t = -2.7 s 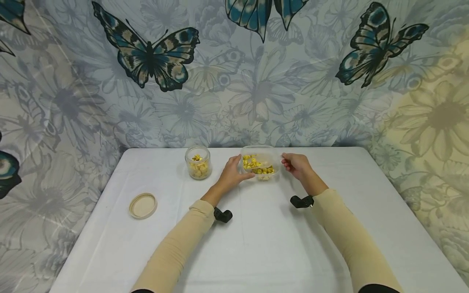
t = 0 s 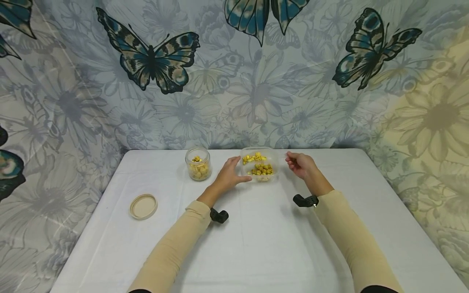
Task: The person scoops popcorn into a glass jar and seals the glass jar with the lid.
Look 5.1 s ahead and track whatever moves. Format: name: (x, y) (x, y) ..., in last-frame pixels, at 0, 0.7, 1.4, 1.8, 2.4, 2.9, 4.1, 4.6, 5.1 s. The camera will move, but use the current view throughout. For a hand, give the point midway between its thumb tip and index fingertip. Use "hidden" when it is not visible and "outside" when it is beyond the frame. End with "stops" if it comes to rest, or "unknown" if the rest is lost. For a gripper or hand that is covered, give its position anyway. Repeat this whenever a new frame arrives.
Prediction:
clear plastic scoop: (265, 157) (262, 153) (255, 147) (245, 142) (234, 143) (226, 144) (219, 142) (214, 139) (213, 139)
scoopful of yellow popcorn: (254, 158) (252, 154) (244, 147) (235, 145) (223, 146) (215, 147) (209, 150) (206, 148) hidden
left hand: (252, 166) (246, 160) (239, 151) (228, 147) (213, 148) (203, 152) (201, 159) stops
right hand: (294, 153) (290, 149) (283, 142) (274, 138) (262, 139) (253, 140) (241, 129) (230, 121) (229, 122)

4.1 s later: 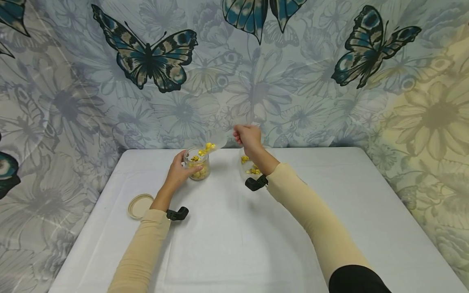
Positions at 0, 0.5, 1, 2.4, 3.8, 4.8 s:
clear plastic scoop: (218, 141) (213, 138) (211, 138) (215, 138) (239, 139) (256, 152)
right hand: (240, 128) (228, 120) (227, 121) (235, 123) (265, 128) (286, 145)

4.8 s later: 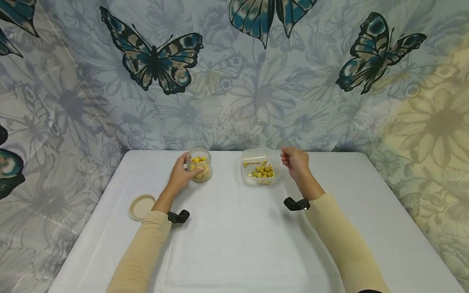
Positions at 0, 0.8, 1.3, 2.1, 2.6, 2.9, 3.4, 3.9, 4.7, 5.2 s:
clear plastic scoop: (259, 155) (261, 169) stops
right hand: (289, 148) (290, 160) (288, 162) (297, 156) (275, 145) (262, 146) (241, 151) (220, 159) (207, 158) (207, 158)

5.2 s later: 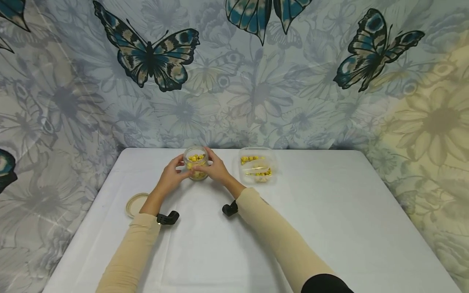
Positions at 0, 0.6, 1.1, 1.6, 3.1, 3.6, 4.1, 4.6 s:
round beige jar lid: (138, 205) (138, 205) (138, 205) (138, 205) (144, 203) (147, 201) (152, 191) (163, 179)
left hand: (195, 162) (188, 169) (164, 180) (148, 199) (149, 205) (152, 203) (158, 191) (168, 178)

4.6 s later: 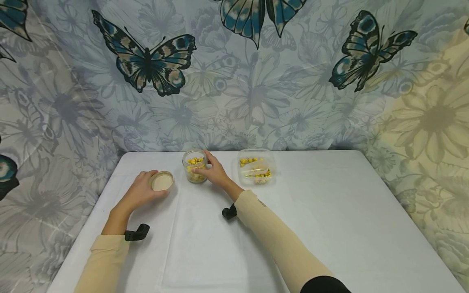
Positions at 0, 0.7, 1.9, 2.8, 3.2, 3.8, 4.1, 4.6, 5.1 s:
round beige jar lid: (162, 181) (173, 171) (172, 161) (192, 152) stops
left hand: (167, 181) (178, 170) (180, 156) (201, 150) (206, 154) (208, 158) (204, 156) (203, 157) (201, 157)

